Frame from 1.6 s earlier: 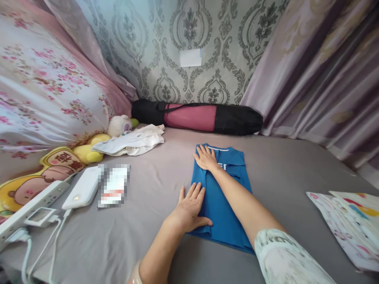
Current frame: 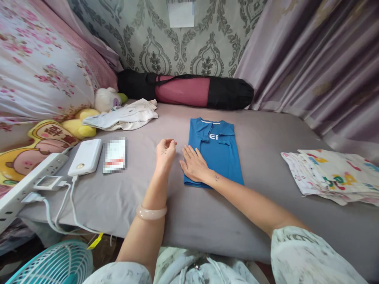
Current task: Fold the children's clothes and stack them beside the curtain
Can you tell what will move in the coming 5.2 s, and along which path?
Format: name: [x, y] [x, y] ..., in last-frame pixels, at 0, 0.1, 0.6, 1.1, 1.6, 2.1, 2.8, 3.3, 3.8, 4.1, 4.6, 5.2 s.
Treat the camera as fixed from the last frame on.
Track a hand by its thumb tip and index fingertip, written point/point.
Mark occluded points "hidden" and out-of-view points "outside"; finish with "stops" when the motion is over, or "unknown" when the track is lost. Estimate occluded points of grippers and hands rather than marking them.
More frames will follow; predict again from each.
left hand: [174, 141]/[174, 141] [174, 142]/[174, 141] [184, 144]/[184, 144] [197, 156]/[202, 155] [196, 129]/[202, 126] [196, 128]/[198, 124] [196, 130]/[198, 124] [197, 131]/[198, 124] [191, 127]/[196, 122] [196, 123]/[198, 120] unknown
right hand: [180, 161]/[182, 149] [181, 161]/[183, 150] [197, 170]/[196, 156] [209, 133]/[208, 139] [206, 134]/[208, 135] [212, 126]/[214, 123] [212, 127]/[211, 127] [207, 123]/[207, 120] [205, 132]/[198, 123] [202, 128]/[197, 126] [193, 133]/[196, 126] [192, 133]/[197, 128]

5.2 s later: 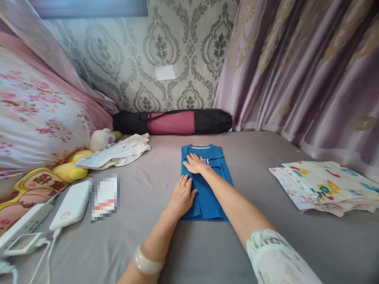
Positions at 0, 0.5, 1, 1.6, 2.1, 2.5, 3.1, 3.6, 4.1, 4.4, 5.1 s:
blue children's T-shirt: [205, 181] [205, 181] [205, 181] [205, 181] [205, 181] [205, 181] [205, 181] [205, 181] [207, 178] [206, 178] [205, 171]
left hand: [197, 190]/[193, 180] [200, 193]/[195, 180] [201, 194]/[195, 181] [199, 192]/[193, 180] [198, 194]/[193, 181] [204, 201]/[198, 185] [206, 223]/[202, 207] [204, 217]/[202, 218] [191, 212]/[197, 204] [186, 207]/[191, 203] [187, 185]/[185, 181]
right hand: [184, 161]/[188, 155] [176, 156]/[182, 149] [182, 152]/[187, 146] [200, 150]/[204, 146] [210, 160]/[213, 153] [215, 188]/[217, 175] [222, 224]/[219, 200] [216, 225]/[210, 209] [240, 213]/[225, 195] [239, 210]/[227, 204] [232, 187]/[231, 183]

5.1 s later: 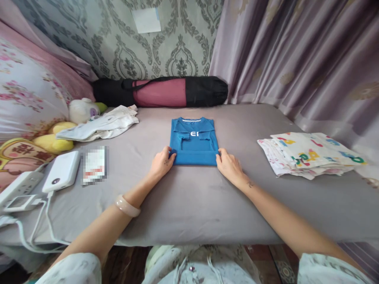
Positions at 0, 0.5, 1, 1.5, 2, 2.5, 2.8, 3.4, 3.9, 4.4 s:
left hand: [174, 154]/[173, 151] [182, 156]/[185, 148] [186, 162]/[184, 150] [189, 156]/[185, 145] [193, 156]/[190, 146] [190, 150]/[184, 141] [190, 151]/[186, 142] [195, 166]/[193, 152] [193, 166]/[192, 165] [185, 164]/[188, 160]
right hand: [218, 156]/[218, 153] [200, 162]/[198, 151] [196, 169]/[193, 157] [201, 161]/[199, 150] [198, 156]/[196, 146] [204, 147]/[207, 139] [204, 149]/[206, 139] [196, 163]/[195, 151] [196, 166]/[193, 154] [214, 158]/[204, 153]

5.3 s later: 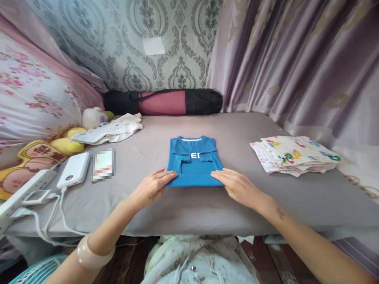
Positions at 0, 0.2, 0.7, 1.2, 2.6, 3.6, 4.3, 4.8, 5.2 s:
blue children's T-shirt: [194, 162] [193, 155] [196, 151] [195, 149] stops
left hand: [164, 183]/[179, 176] [168, 170]/[173, 167] [175, 143]/[176, 145] [176, 141]/[175, 143] [175, 137]/[172, 135] [192, 145]/[188, 138] [187, 144]/[180, 139] [179, 139]/[176, 137] [170, 136]/[172, 136]
right hand: [227, 181]/[210, 176] [220, 171]/[214, 167] [214, 143]/[213, 146] [212, 138]/[213, 141] [212, 137]/[213, 137] [194, 146]/[194, 139] [201, 144]/[206, 138] [198, 143]/[201, 137] [189, 144]/[192, 138]

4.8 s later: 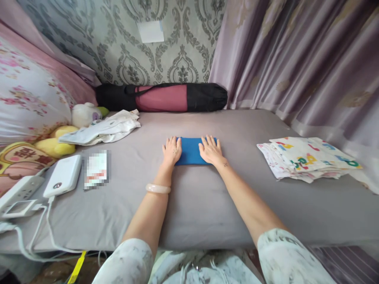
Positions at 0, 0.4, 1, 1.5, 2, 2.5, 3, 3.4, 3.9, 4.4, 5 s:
blue children's T-shirt: [193, 151] [193, 151] [193, 151] [193, 151] [193, 151] [193, 151] [197, 152] [197, 153] [197, 126] [197, 148] [196, 149]
left hand: [180, 141]/[177, 138] [171, 137]/[173, 137] [165, 136]/[169, 135] [168, 135]/[172, 134] [189, 148]/[186, 141] [187, 146]/[180, 139] [183, 140]/[181, 136] [183, 142]/[182, 140] [179, 119]/[180, 115] [175, 159]/[182, 158] [191, 143]/[190, 138]
right hand: [202, 145]/[204, 139] [192, 146]/[195, 139] [178, 149]/[181, 142] [172, 148]/[173, 139] [192, 150]/[191, 142] [204, 145]/[210, 138] [209, 139]/[208, 139] [209, 142]/[208, 140] [217, 122]/[213, 116] [221, 157]/[213, 159] [197, 144]/[196, 136]

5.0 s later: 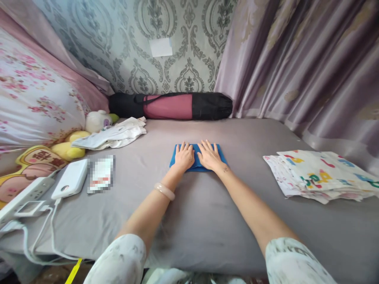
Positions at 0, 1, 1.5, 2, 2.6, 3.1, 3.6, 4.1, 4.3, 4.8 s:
left hand: [193, 151]/[192, 146] [193, 154]/[191, 145] [187, 151]/[181, 145] [188, 151]/[182, 145] [197, 154]/[191, 146] [177, 139]/[179, 140] [168, 138]/[174, 140] [167, 138]/[172, 139] [171, 138]/[175, 138] [192, 153]/[189, 146]
right hand: [199, 153]/[199, 144] [201, 154]/[202, 145] [210, 152]/[215, 145] [209, 151]/[212, 145] unknown

